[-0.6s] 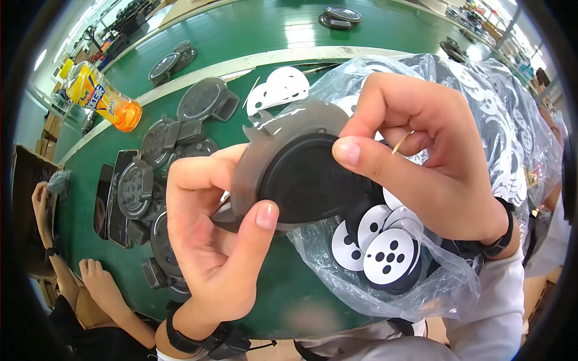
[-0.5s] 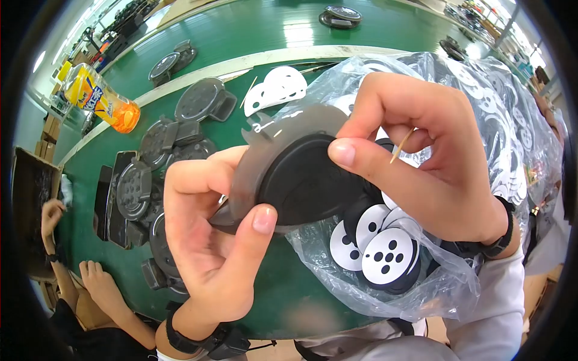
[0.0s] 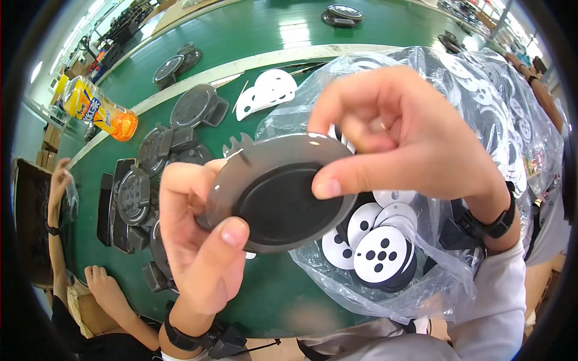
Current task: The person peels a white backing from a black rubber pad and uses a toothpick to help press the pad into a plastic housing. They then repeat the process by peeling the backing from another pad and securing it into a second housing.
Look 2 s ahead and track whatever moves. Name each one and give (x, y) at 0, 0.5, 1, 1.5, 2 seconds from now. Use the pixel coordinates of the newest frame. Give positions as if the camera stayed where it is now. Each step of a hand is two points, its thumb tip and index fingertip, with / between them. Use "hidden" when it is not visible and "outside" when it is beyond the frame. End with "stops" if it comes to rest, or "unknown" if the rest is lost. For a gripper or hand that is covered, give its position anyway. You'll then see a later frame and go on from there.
smoky plastic housing with black rubber pad: (280, 192) (252, 187) outside stops
smoky round plastic housing: (191, 161) (191, 161) (191, 165) (191, 169) (165, 146)
left hand: (242, 223)/(210, 184) (260, 197)/(220, 144) (180, 158)/(170, 135) (201, 193)/(185, 166) (163, 163)/(158, 121)
right hand: (323, 188)/(344, 155) (312, 172)/(329, 180) (337, 30)/(328, 33) (351, 190)/(338, 175) (394, 156)/(373, 159)

